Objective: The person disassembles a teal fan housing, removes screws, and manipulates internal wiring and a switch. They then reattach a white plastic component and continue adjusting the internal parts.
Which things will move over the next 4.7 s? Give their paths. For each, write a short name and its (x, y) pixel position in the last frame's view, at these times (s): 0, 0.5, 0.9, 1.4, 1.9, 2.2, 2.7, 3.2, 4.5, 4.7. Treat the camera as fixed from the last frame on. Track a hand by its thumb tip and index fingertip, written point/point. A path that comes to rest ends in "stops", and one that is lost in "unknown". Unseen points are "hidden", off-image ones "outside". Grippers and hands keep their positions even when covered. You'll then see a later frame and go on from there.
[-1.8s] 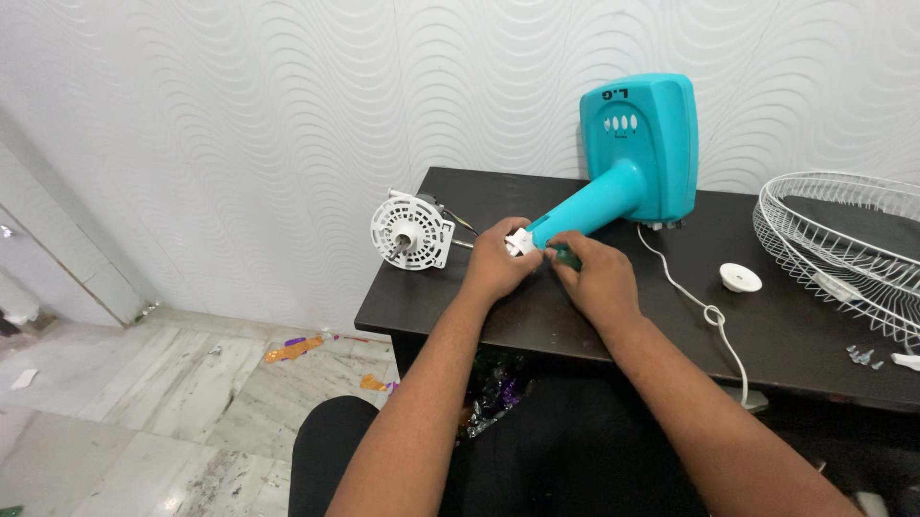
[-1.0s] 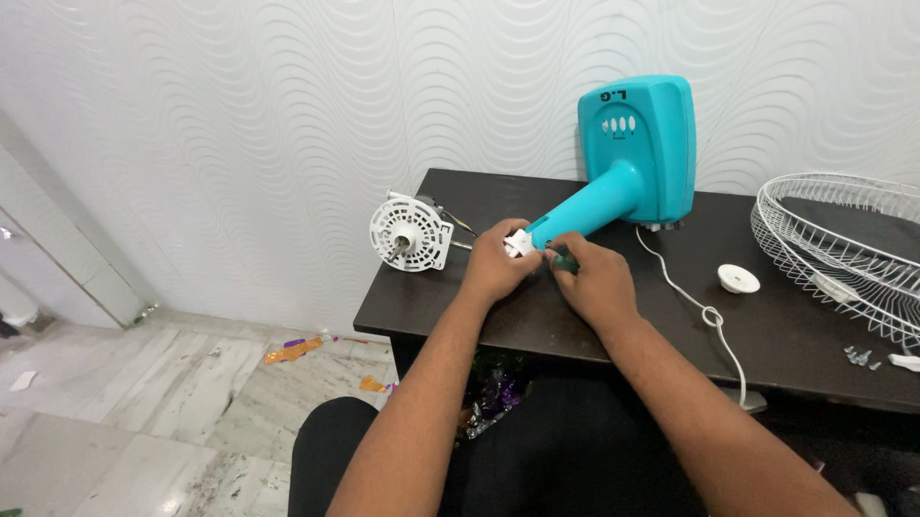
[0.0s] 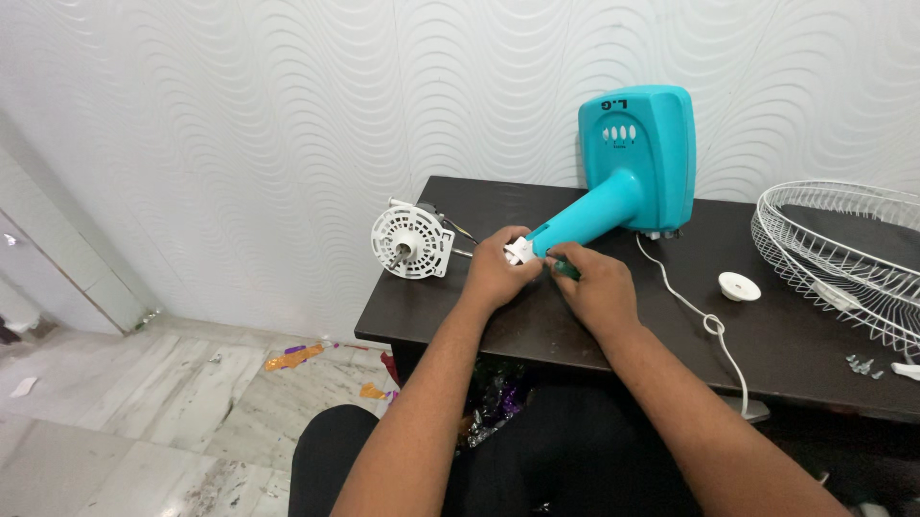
teal fan base housing: (624, 185) (622, 186) (675, 191) (667, 210) (673, 212) (675, 210) (665, 201) (664, 199) (641, 180) (647, 188)
green screwdriver: (565, 269) (573, 268) (586, 254) (597, 241) (606, 229) (607, 229) (599, 228) (601, 231) (558, 263) (557, 265)
left hand: (538, 263)/(529, 236) (542, 262)/(527, 234) (528, 264)/(534, 233) (528, 262)/(540, 230) (535, 272)/(516, 221) (500, 237)/(494, 265) (516, 235)/(518, 238) (521, 239)/(519, 237) (513, 234)/(506, 227) (515, 238)/(506, 229)
right hand: (548, 265)/(553, 251) (549, 259)/(558, 265) (562, 236)/(562, 264) (579, 223)/(567, 253) (578, 219)/(581, 242) (579, 219)/(584, 242) (570, 218)/(576, 235) (572, 222)/(579, 239) (544, 258)/(552, 250) (543, 261)/(551, 251)

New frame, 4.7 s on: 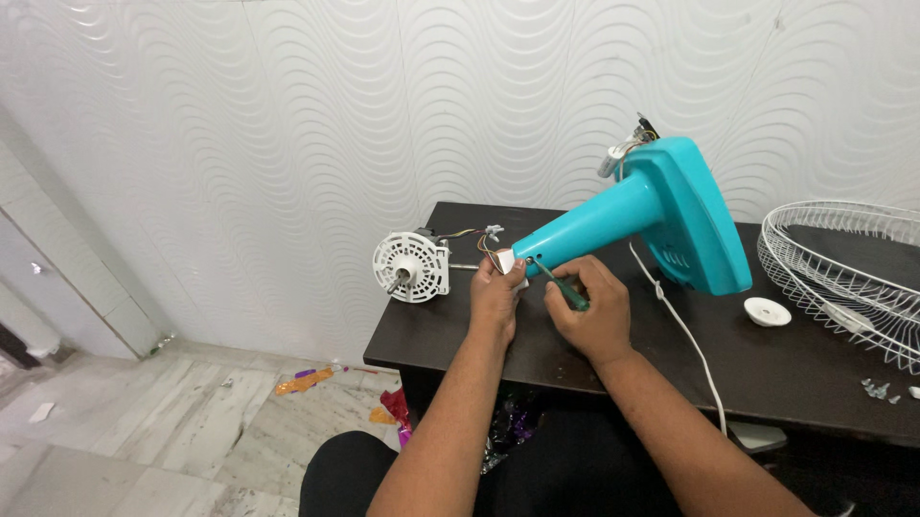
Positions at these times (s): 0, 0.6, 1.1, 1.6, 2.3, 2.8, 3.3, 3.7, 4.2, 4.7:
green screwdriver: (566, 290) (562, 293) (553, 279) (572, 302) (562, 288) (578, 302) (579, 307) (570, 301) stops
left hand: (523, 262)/(513, 252) (523, 262)/(513, 251) (531, 267)/(518, 252) (540, 271)/(528, 248) (541, 270)/(526, 252) (541, 274)/(526, 251) (542, 275)/(527, 253) (543, 275)/(528, 255) (543, 276)/(526, 258) (545, 269)/(533, 251)
right hand: (552, 285)/(560, 276) (547, 287)/(555, 279) (557, 286)/(563, 282) (561, 297)/(570, 291) (567, 290)/(578, 287) (565, 292)/(578, 300) (564, 294)/(578, 309) (562, 304)/(577, 294) (568, 297)/(581, 287) (563, 300)/(572, 292)

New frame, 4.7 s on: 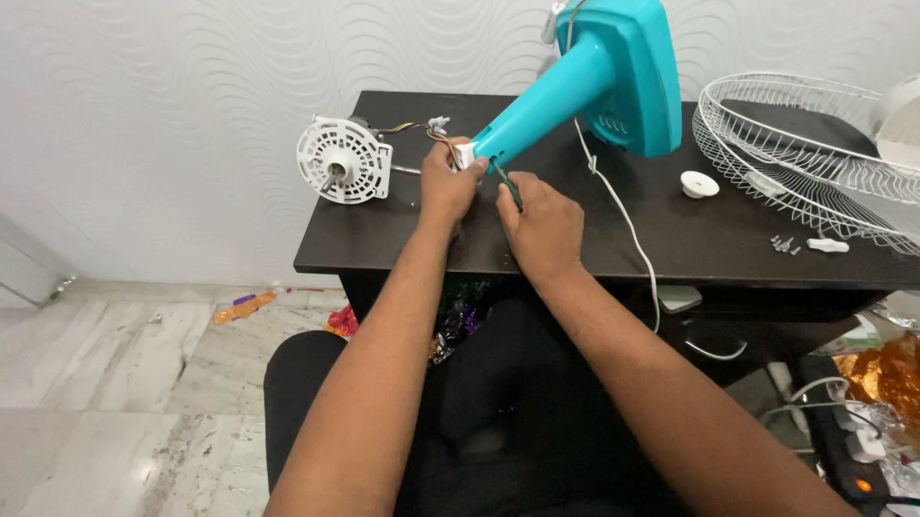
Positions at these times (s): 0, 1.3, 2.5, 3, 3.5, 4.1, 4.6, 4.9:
teal fan base housing: (597, 75) (574, 57) (579, 61) (585, 67) (578, 63) (589, 70) stops
green screwdriver: (512, 190) (507, 155) (501, 165) (505, 175) stops
right hand: (503, 190)/(512, 181) (517, 183)/(526, 180) (506, 168)/(505, 187) (512, 183)/(502, 197) (507, 176)/(511, 178) (503, 175)/(511, 191) (505, 181)/(492, 196) (503, 188)/(502, 196)

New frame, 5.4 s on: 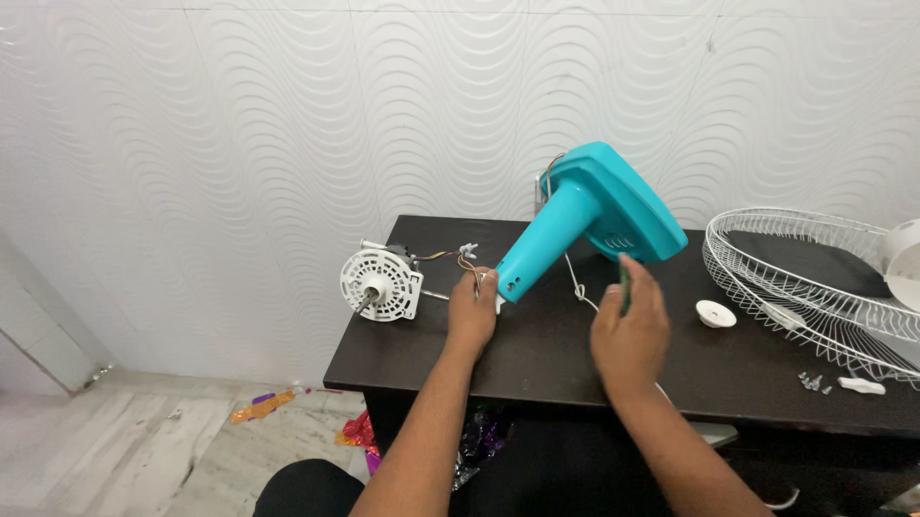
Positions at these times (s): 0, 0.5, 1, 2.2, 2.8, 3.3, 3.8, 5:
teal fan base housing: (589, 208) (595, 215) (607, 230) (628, 261) (581, 293) (562, 295) (557, 295) (548, 296)
green screwdriver: (624, 284) (688, 319) (698, 351) stops
white fan motor: (381, 283) (381, 283) (381, 283) (381, 283) (433, 246) (453, 244) (440, 242) (440, 242)
black wired switch block: hidden hidden hidden (600, 258) (600, 258) (600, 258) (600, 258) (564, 279)
left hand: (491, 273)/(492, 274) (486, 270)/(488, 277) (485, 270)/(489, 291) (418, 298)/(334, 297) (428, 259)/(420, 239) (431, 241)/(448, 237) (543, 200)/(573, 179) (531, 211)/(534, 201)
right hand: (614, 287)/(625, 260) (680, 337)/(687, 320) (646, 263)/(686, 253) (637, 322)/(659, 325) (519, 374)/(526, 343) (486, 380)/(495, 342) (486, 388)/(492, 352) (561, 295)/(571, 272)

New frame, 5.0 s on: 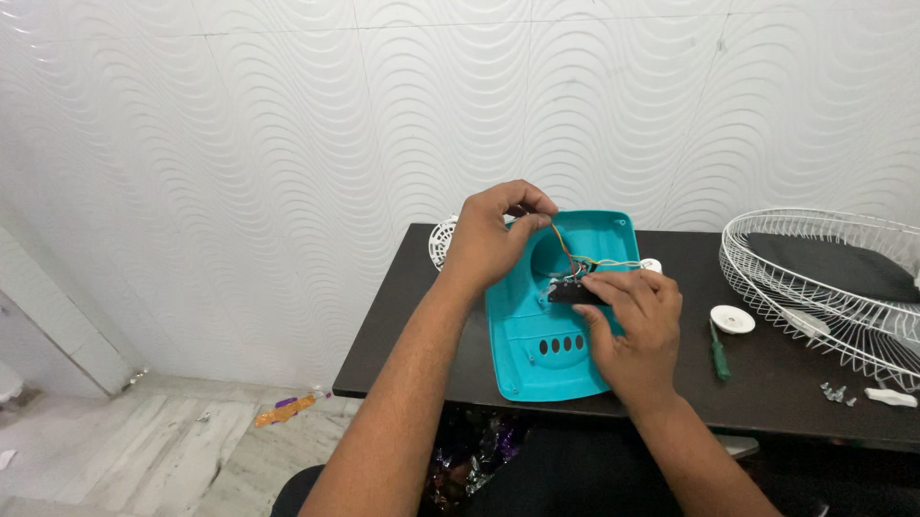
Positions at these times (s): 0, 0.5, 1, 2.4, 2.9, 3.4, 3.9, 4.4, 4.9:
black wired switch block: (576, 292) (571, 306) (558, 312) (520, 330) (520, 330) (520, 330) (525, 335) (539, 326) (539, 361)
white cylindrical capacitor: (651, 267) (651, 267) (651, 267) (635, 277) (569, 362) (597, 316) (597, 338) stops
left hand: (544, 218)/(547, 208) (528, 236)/(542, 194) (550, 315)/(507, 271) (516, 323)/(481, 280) (504, 334)/(486, 294) (502, 333)/(480, 293) (506, 333)/(480, 293) (508, 339)/(481, 294) (502, 335)/(493, 308)
right hand: (576, 304)/(586, 280) (577, 315)/(581, 292) (569, 314)/(571, 290) (623, 281)/(627, 241) (585, 303)/(575, 295) (625, 283)/(609, 267) (538, 341)/(578, 310) (555, 334)/(581, 304) (551, 369)/(565, 342)

